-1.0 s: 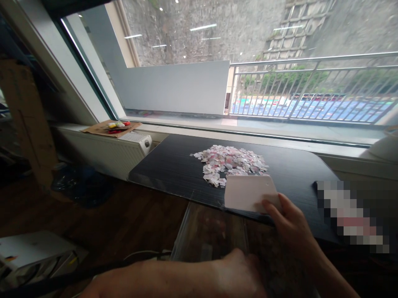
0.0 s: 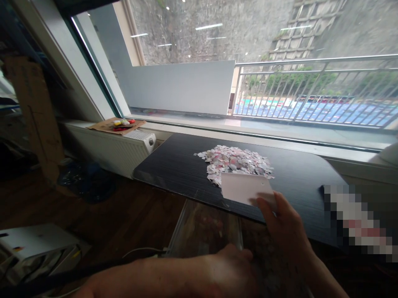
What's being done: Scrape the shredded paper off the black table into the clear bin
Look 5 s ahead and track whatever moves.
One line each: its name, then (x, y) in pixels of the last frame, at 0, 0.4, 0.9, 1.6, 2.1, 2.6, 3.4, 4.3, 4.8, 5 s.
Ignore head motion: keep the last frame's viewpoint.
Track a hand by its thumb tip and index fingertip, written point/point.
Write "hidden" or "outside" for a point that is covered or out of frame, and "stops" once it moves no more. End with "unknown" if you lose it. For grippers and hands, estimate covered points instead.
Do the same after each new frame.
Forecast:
white plastic scraper: (246, 189) (245, 187) (241, 192) (261, 179) (264, 184) (265, 189) (266, 184) (251, 190) (242, 193) (243, 192)
left hand: (244, 296)/(237, 295) (247, 297)/(240, 295) (249, 292)/(241, 292) (237, 294)/(230, 293) (236, 293)/(230, 291) (238, 292)/(232, 292) (237, 294)/(232, 294) (240, 295)/(234, 295) (245, 296)/(240, 296) (244, 293)/(237, 294)
right hand: (260, 198)/(260, 196) (258, 195)/(258, 195) (253, 199)/(252, 200) (268, 187)/(268, 184) (279, 192)/(277, 189) (272, 199)/(273, 201) (275, 196)/(276, 196) (263, 198)/(265, 200) (256, 200)/(256, 204) (257, 197)/(258, 201)

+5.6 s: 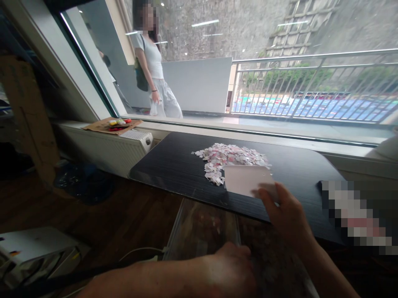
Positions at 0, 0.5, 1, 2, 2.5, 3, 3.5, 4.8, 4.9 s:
white plastic scraper: (249, 181) (250, 177) (246, 190) (245, 193) (237, 194) (256, 186) (260, 178) (286, 199) (295, 200)
clear plastic bin: (215, 233) (214, 232) (216, 232) (215, 232) (216, 232) (212, 233) (202, 230) stops
left hand: (238, 292)/(232, 291) (240, 291)/(234, 289) (241, 290)/(235, 290) (243, 290)/(235, 290) (247, 287)/(241, 288) (236, 291)/(229, 289) (223, 282)/(216, 282) (218, 285)/(215, 283) (218, 286)/(216, 284)
right hand: (261, 187)/(261, 186) (258, 187)/(259, 187) (257, 201)/(257, 201) (256, 203)/(257, 205) (248, 201)/(248, 203) (268, 196)/(269, 198) (274, 188)/(272, 187) (305, 209)/(306, 213) (309, 211)/(311, 215)

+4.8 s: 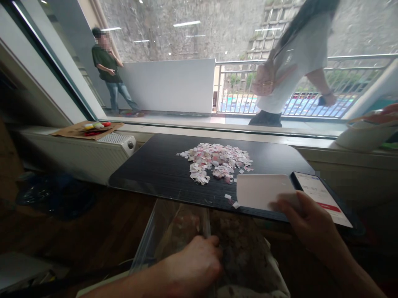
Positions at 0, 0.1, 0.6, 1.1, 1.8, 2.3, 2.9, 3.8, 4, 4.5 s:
white plastic scraper: (265, 192) (273, 192) (276, 194) (278, 197) (270, 191) (258, 188) (257, 196) (256, 198) (264, 196) (263, 178)
clear plastic bin: (187, 232) (187, 232) (186, 233) (187, 232) (186, 233) (188, 233) (188, 233) (223, 240) (223, 240) (185, 231)
left hand: (207, 284)/(204, 283) (207, 285)/(204, 284) (208, 284)/(204, 285) (208, 283)/(205, 284) (209, 282)/(204, 283) (211, 282)/(206, 283) (209, 282)/(205, 284) outside outside (211, 279)/(203, 282)
right hand: (280, 200)/(282, 203) (284, 201)/(286, 204) (292, 207)/(295, 210) (293, 204)/(294, 208) (283, 200)/(283, 203) (271, 195)/(272, 198) (273, 199)/(271, 201) (267, 207)/(268, 209) (277, 204)/(277, 205) (274, 184)/(276, 186)

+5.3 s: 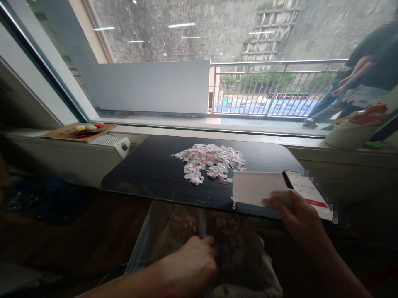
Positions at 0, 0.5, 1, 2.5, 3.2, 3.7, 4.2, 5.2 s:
white plastic scraper: (260, 189) (265, 192) (261, 197) (257, 188) (261, 184) (272, 185) (269, 187) (270, 176)
clear plastic bin: (182, 233) (180, 233) (181, 234) (181, 235) (181, 235) (197, 238) (224, 242) (215, 240)
left hand: (203, 283)/(200, 285) (203, 285)/(199, 284) (203, 282)/(199, 284) (204, 283)/(200, 285) (204, 282)/(199, 284) (221, 295)/(212, 297) outside outside
right hand: (270, 195)/(271, 197) (278, 199)/(278, 203) (273, 202)/(273, 202) (268, 196)/(269, 197) (275, 192)/(275, 192) (280, 195)/(280, 194) (275, 200)/(276, 199) (275, 186)/(277, 186)

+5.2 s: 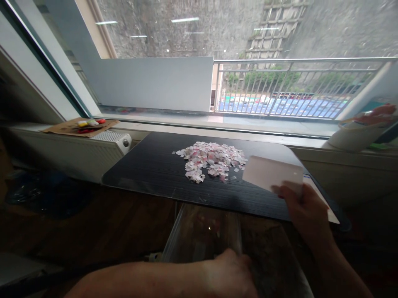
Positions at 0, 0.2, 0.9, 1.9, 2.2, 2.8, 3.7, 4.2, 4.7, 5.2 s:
white plastic scraper: (272, 175) (256, 172) (252, 196) (250, 176) (250, 176) (251, 167) (246, 166) (254, 180) (256, 189) (248, 192)
clear plastic bin: (215, 238) (209, 236) (217, 234) (186, 231) (185, 230) (185, 229) (184, 230) (185, 230) (189, 232) (213, 235)
left hand: outside (230, 293)/(225, 295) (246, 295)/(239, 296) (202, 279)/(197, 280) (202, 277)/(198, 279) (204, 277)/(198, 279) (205, 276)/(200, 279) (203, 277)/(199, 279) (213, 279)/(207, 280) (243, 295)/(237, 294)
right hand: (277, 186)/(279, 185) (265, 181)/(266, 181) (260, 206)/(262, 207) (261, 183)/(261, 182) (260, 185)/(259, 183) (257, 176)/(256, 174) (258, 173)/(257, 171) (263, 191)/(264, 188) (262, 200)/(263, 197) (257, 201)/(259, 201)

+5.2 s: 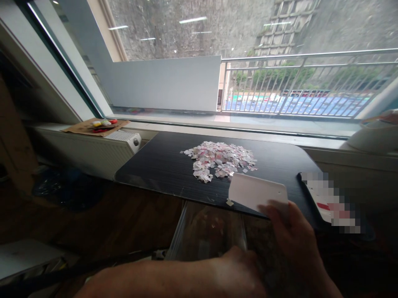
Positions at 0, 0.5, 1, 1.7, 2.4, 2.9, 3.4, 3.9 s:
white plastic scraper: (257, 194) (258, 196) (262, 194) (261, 199) (235, 168) (232, 166) (227, 161) (235, 175)
clear plastic bin: (220, 236) (220, 236) (220, 236) (220, 235) (215, 232) (213, 231) stops
left hand: outside/(245, 297) (254, 297)/(247, 294) (247, 296)/outside (248, 297)/(240, 297) (244, 297)/(236, 295) (238, 295)/(233, 293) stops
right hand: (268, 204)/(269, 204) (268, 208)/(269, 207) (272, 205)/(272, 205) (275, 205)/(275, 206) (241, 172)/(241, 170) (241, 174)/(240, 169) (236, 168)/(234, 166) (248, 182)/(247, 180)

